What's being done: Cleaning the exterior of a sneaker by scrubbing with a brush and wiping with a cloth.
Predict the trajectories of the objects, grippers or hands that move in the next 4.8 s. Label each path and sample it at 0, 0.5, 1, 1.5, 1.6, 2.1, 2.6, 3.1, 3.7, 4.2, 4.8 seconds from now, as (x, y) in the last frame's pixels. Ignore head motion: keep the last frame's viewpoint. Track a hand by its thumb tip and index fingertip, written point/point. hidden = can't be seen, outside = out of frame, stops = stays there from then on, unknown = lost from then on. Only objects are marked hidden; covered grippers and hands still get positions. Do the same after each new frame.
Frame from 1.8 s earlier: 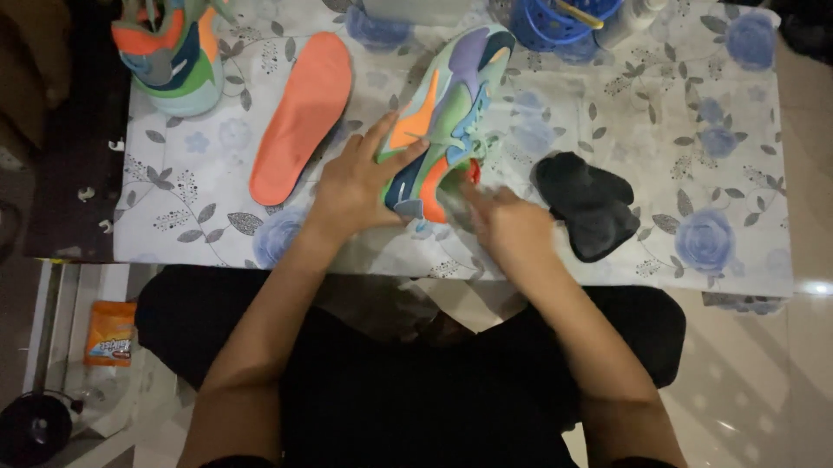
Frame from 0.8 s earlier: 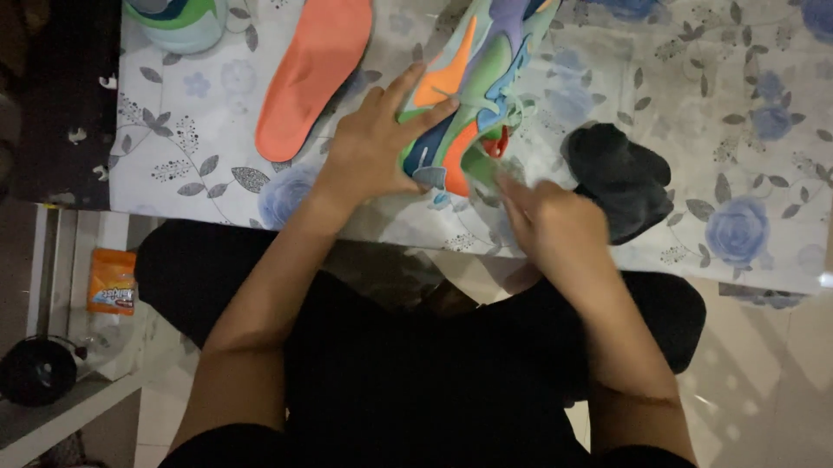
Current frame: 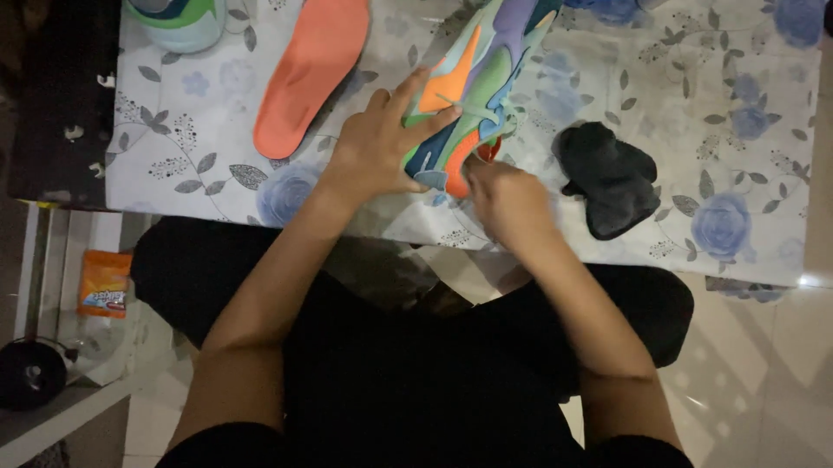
green scrub brush: (485, 181) (483, 183) (496, 176) (470, 158) (490, 178) (508, 184) (449, 234) (470, 208) (494, 176) (485, 171) (476, 165)
left hand: (427, 195)/(455, 112) (425, 193)/(455, 107) (430, 193)/(449, 91) (434, 191)/(453, 100) (436, 195)/(456, 101) (437, 190)/(451, 96) (435, 191)/(450, 93) (437, 193)/(455, 101) (436, 203)/(459, 110) (438, 185)/(454, 88) (445, 195)/(462, 102)
right hand: (476, 181)/(478, 187) (492, 196)/(475, 171) (505, 193)/(489, 175) (464, 167)/(482, 185) (493, 187)/(472, 181) (513, 190)/(504, 197) (454, 237)/(433, 238) (464, 168)/(476, 188) (489, 186)/(488, 197) (466, 161)/(458, 175) (483, 187)/(463, 167)

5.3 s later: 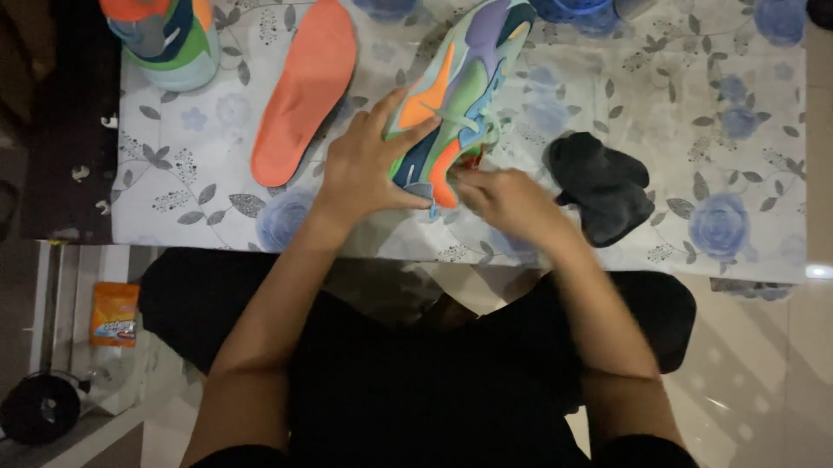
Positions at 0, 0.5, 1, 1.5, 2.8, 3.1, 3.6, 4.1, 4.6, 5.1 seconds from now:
multicolored sneaker: (458, 103) (458, 101) (457, 103) (445, 100) (443, 107) (436, 103) (441, 107) (442, 106) (448, 106) (444, 98)
green scrub brush: (475, 191) (483, 199) (477, 190) (471, 181) (487, 175) (475, 171) (515, 185) (478, 178) (505, 201) (480, 172)
left hand: (431, 209)/(435, 118) (432, 207)/(441, 114) (433, 210)/(437, 120) (430, 197)/(423, 109) (427, 200)/(428, 114) (427, 189)/(420, 107) (425, 201)/(425, 113) (425, 199)/(427, 112) (426, 203)/(430, 117) (427, 201)/(424, 109)
right hand: (459, 192)/(460, 199) (484, 213)/(479, 210) (482, 184)/(476, 168) (475, 198)/(453, 174) (498, 187)/(469, 174) (479, 181)/(457, 165) (539, 194)/(511, 187) (481, 190)/(459, 169) (518, 214)/(495, 197) (482, 175)/(462, 168)

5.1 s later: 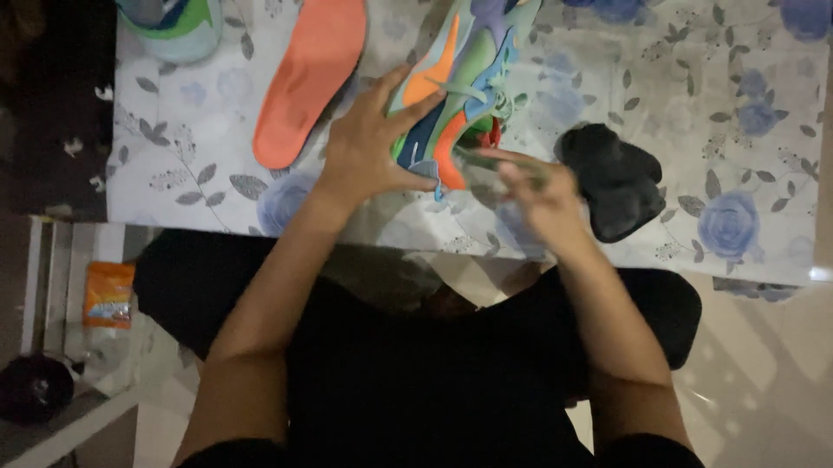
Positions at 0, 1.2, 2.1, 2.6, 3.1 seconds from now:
green scrub brush: (497, 161) (611, 167) (501, 156) (529, 159) (503, 162)
right hand: (500, 164)/(478, 156) (654, 157)/(610, 145) (503, 146)/(494, 153) (552, 150)/(540, 161) (510, 155)/(503, 175)

